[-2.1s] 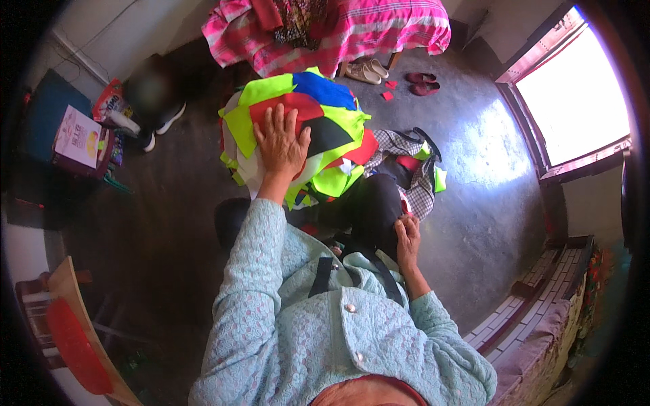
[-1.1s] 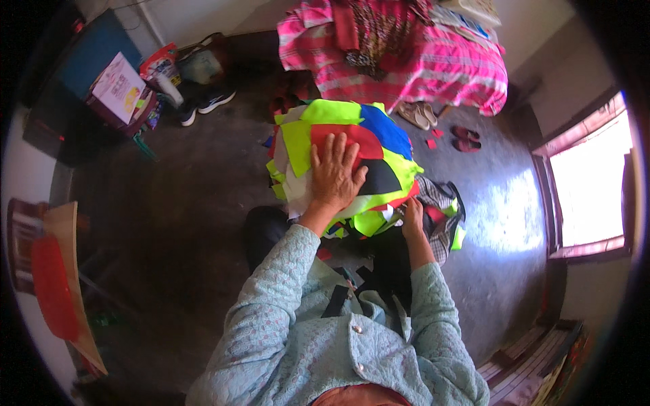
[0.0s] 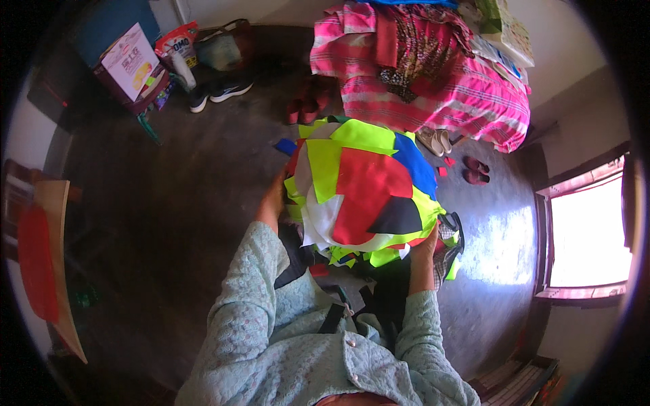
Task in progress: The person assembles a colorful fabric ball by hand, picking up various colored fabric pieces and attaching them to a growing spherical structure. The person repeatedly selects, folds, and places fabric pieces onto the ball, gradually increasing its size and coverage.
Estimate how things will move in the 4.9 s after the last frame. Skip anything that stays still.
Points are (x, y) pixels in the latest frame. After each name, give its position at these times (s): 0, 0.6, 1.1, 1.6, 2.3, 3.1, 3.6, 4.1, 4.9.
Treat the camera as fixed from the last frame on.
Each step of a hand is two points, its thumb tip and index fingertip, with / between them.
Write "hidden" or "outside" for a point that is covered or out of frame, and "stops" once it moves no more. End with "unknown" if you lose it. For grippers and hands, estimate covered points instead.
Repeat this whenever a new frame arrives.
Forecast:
round white fabric piece: (321, 219) (316, 219) (321, 221) (317, 219) (313, 219) (313, 223) (307, 222) (305, 222) (299, 220)
left hand: (283, 169)/(294, 168) (279, 166)/(292, 165) (282, 145)/(295, 142) (302, 132)/(310, 130) (316, 132)/(319, 128) (301, 165)/(297, 155) unknown
right hand: (436, 218)/(423, 206) (434, 221)/(426, 211) (437, 222)/(425, 211) (418, 220)/(414, 210) (419, 218)/(412, 208) (426, 225)/(415, 214) (426, 225)/(416, 215) (423, 225)/(418, 214) (408, 235)/(411, 228)

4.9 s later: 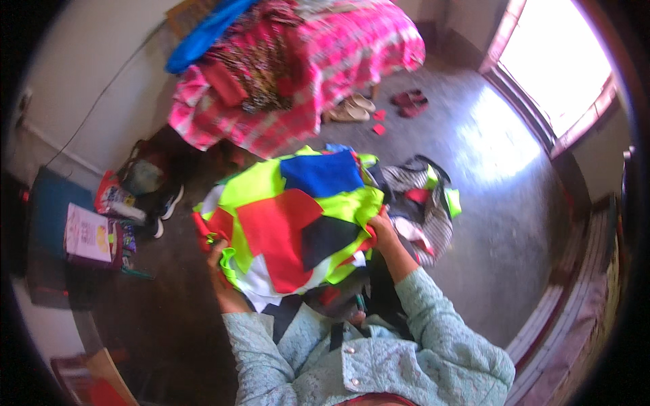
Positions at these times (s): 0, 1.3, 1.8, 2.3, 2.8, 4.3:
pile of multicolored fabric scraps: (289, 225) (429, 186) (418, 209) (410, 210) stops
round white fabric piece: (258, 282) (392, 209) (388, 216) stops
right hand: (357, 227)/(356, 218) (479, 209)/(473, 196) (452, 236)/(459, 232) (428, 243)/(429, 232) (382, 268)/(385, 245) (367, 267)/(369, 245)

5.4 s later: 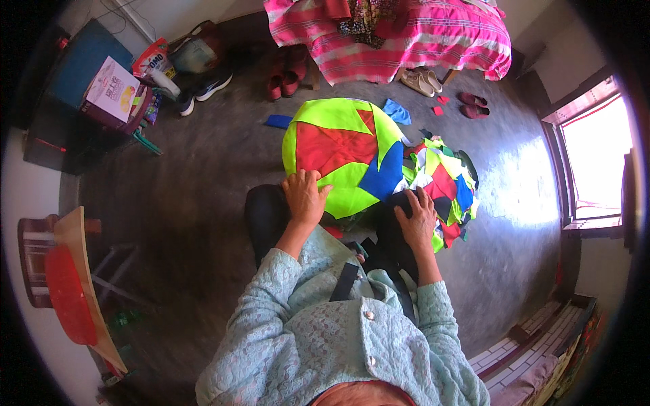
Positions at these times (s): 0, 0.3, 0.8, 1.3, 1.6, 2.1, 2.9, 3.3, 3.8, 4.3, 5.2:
neon green fabric piece: (342, 191) (342, 191) (340, 190) (326, 180) (321, 175) (321, 177) (295, 151) (300, 153) (304, 161) stops
left hand: (329, 187)/(318, 176) (327, 187)/(317, 179) (325, 187)/(313, 185) (306, 162)/(292, 162) (302, 149)/(289, 147) (297, 159)/(287, 161) (283, 163)/(282, 160) (297, 167)/(288, 160) (307, 184)/(284, 173) (328, 176)/(309, 154) (334, 129)/(332, 131)

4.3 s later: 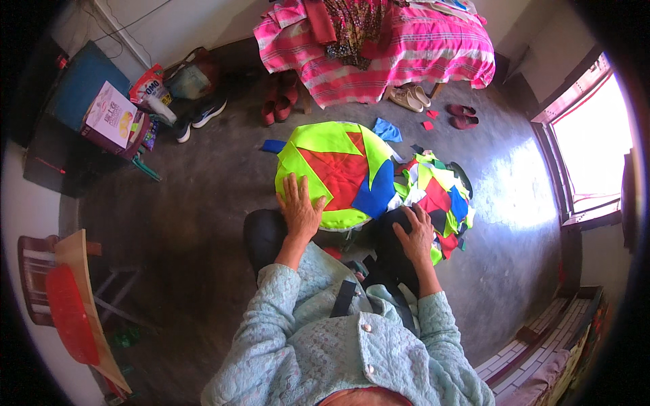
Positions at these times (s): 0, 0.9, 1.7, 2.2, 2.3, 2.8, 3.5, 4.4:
neon green fabric piece: (376, 150) (376, 150) (376, 150) (374, 144) (374, 145) (366, 145) stops
left hand: (323, 198)/(304, 177) (327, 152)/(324, 153) (373, 168)/(360, 164) (376, 152)/(370, 155) (374, 139)/(368, 143) (356, 160)/(351, 162) (351, 166)/(347, 163) (372, 185)/(361, 161)

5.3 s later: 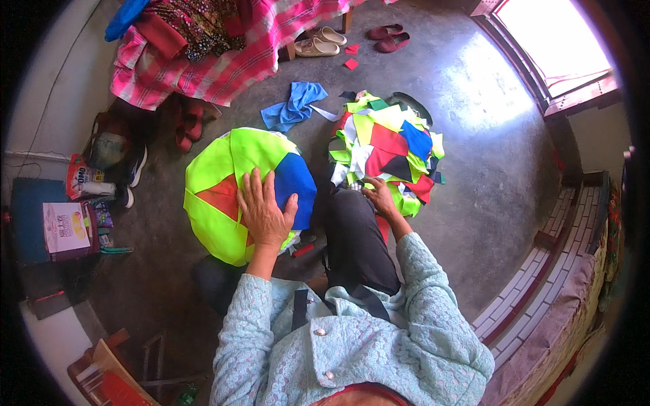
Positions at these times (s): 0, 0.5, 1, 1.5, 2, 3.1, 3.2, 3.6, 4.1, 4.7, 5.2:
round white fabric piece: (360, 159) (362, 159) (371, 157) (389, 171) (328, 177) (329, 194) (327, 198) (296, 220) (255, 193) (272, 195) (274, 211)
left hand: (294, 194)/(270, 173) (296, 198)/(270, 174) (295, 195)/(270, 173) (296, 193)/(271, 172) (298, 190)/(273, 169) (335, 210)/(321, 193) (319, 209)/(312, 201) (266, 214)/(263, 209) (209, 183)/(203, 181) (252, 228)/(251, 227) (247, 242)/(248, 241)
right hand: (361, 191)/(362, 179) (353, 187)/(365, 166) (383, 168)/(388, 156) (402, 160)/(401, 155) (356, 183)/(350, 171) (343, 189)/(344, 184) (343, 194)/(345, 188) (324, 206)/(323, 199) (294, 150)/(285, 139) (318, 210)/(308, 206) (308, 238)/(302, 231)

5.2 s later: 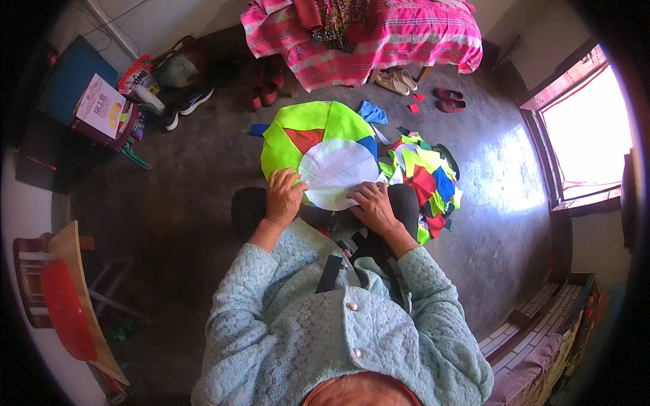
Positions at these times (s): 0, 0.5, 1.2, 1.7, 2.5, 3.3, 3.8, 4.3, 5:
gray fabric piece: hidden hidden hidden hidden (413, 160) (442, 162) (384, 198) (384, 199) (354, 193)
red fabric piece: hidden hidden hidden hidden hidden (431, 188) (406, 231) (402, 229) (392, 210)
left hand: (301, 190)/(304, 188) (327, 176)/(331, 170) (357, 177)/(355, 151) (359, 179)/(354, 154) (360, 182)/(354, 158) (361, 176)/(359, 151) (363, 173)/(360, 149) (385, 177)/(379, 160) (339, 158)/(346, 162)
right hand: (353, 208)/(352, 199) (419, 213)/(419, 213) (392, 237)/(393, 236) (405, 191)/(412, 187) (420, 171)/(420, 171) (468, 168)/(459, 155) (411, 182)/(392, 179) (400, 183)/(389, 176) (384, 191)/(380, 178)

